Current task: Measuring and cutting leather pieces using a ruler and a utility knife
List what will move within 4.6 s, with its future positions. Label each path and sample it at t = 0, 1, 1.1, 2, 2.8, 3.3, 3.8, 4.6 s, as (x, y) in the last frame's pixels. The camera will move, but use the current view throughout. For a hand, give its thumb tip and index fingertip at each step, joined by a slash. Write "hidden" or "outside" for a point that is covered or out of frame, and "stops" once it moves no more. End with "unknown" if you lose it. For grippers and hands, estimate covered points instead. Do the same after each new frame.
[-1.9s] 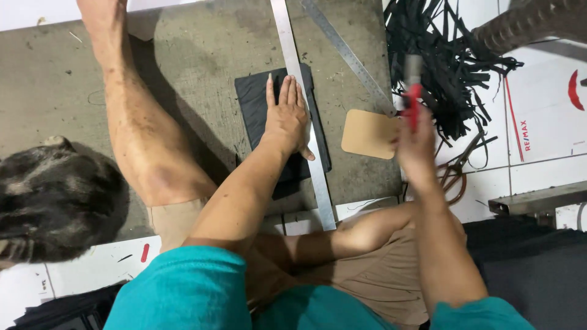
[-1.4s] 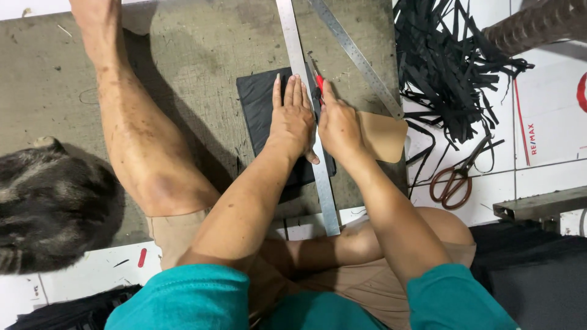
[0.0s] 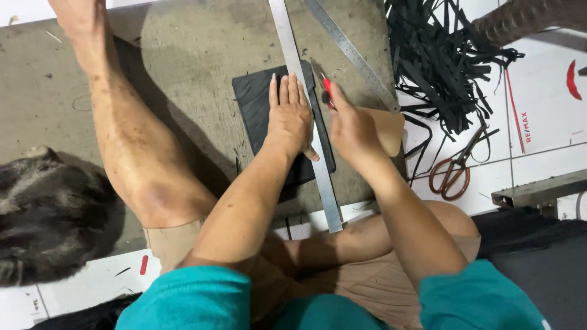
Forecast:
red utility knife: (327, 87) (369, 172) (358, 132) (344, 197) (320, 95) (365, 140) (323, 81) (315, 59)
left hand: (314, 158)/(298, 83) (314, 148)/(303, 81) (317, 159)/(301, 83) (315, 155)/(299, 75) (312, 136)/(302, 77) (319, 157)/(302, 78) (318, 124)/(309, 77) (316, 157)/(301, 79)
right hand: (336, 113)/(332, 84) (382, 197)/(372, 164) (366, 163)/(362, 128) (338, 239)/(353, 193) (331, 121)/(325, 91) (376, 172)/(369, 140) (333, 106)/(326, 81) (322, 81)/(318, 57)

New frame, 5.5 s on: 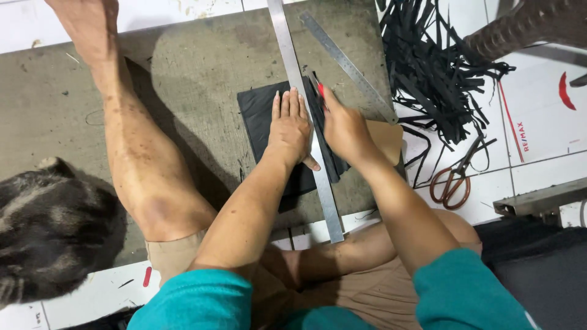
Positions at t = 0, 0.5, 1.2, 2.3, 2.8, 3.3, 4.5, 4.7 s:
red utility knife: (321, 92) (341, 205) (310, 92) (327, 170) (319, 93) (339, 205) (337, 118) (314, 74)
left hand: (316, 171)/(300, 97) (315, 169)/(296, 94) (313, 169)/(298, 98) (310, 166)/(294, 94) (312, 170)/(295, 96) (312, 169)/(297, 93) (313, 167)/(297, 93) (313, 150)/(300, 90)
right hand: (328, 116)/(321, 88) (352, 239)/(344, 204) (319, 114)/(313, 89) (339, 202)/(329, 168) (327, 117)/(322, 90) (354, 245)/(345, 206) (349, 142)/(341, 112) (320, 95)/(314, 72)

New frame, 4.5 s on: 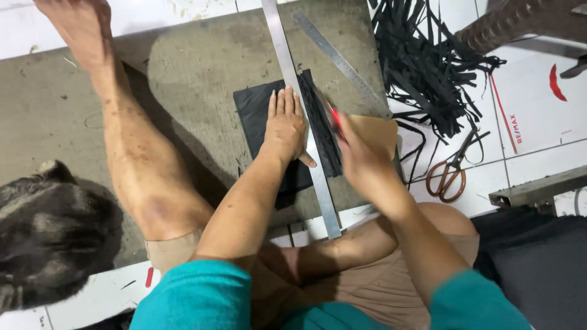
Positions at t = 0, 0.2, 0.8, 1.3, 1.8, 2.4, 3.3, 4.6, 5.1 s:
red utility knife: (335, 119) (311, 77) (354, 167) (312, 87) (346, 125) (334, 153) (326, 133) (305, 80) (323, 90)
small bunch of black leather strips: (319, 124) (319, 124) (319, 124) (319, 124) (319, 124) (319, 124) (347, 89) (371, 78) (371, 78)
left hand: (312, 168)/(295, 95) (312, 152)/(297, 93) (315, 166)/(297, 90) (313, 158)/(299, 90) (315, 166)/(297, 92) (317, 152)/(301, 91) (312, 156)/(298, 84) (311, 170)/(296, 94) (312, 167)/(295, 96)
right hand: (346, 143)/(338, 114) (317, 98)/(311, 75) (360, 185)/(355, 174) (322, 114)/(314, 86) (354, 154)/(359, 119) (352, 180)/(339, 154) (341, 160)/(329, 132) (314, 102)/(307, 78) (333, 120)/(326, 88)

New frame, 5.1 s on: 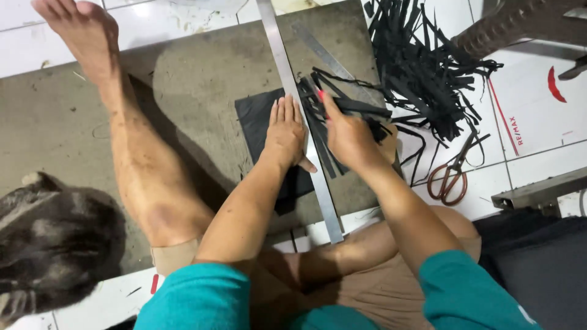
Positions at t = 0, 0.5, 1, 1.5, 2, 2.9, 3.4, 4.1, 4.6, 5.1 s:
red utility knife: (321, 96) (322, 136) (305, 82) (315, 87) (324, 126) (334, 88) (313, 116) (309, 99) (310, 82) (315, 109)
left hand: (313, 173)/(294, 102) (311, 144)/(300, 95) (312, 172)/(296, 97) (312, 169)/(295, 97) (314, 160)/(298, 95) (311, 172)/(295, 98) (308, 165)/(293, 94) (311, 162)/(295, 92) (309, 170)/(291, 96) (308, 135)/(296, 92)
right hand: (332, 126)/(325, 94) (338, 165)/(327, 135) (315, 105)/(306, 81) (325, 111)/(318, 84) (338, 148)/(328, 124) (343, 114)/(338, 84) (328, 147)/(318, 117) (321, 129)/(313, 100) (321, 109)/(314, 80) (330, 132)/(318, 108)

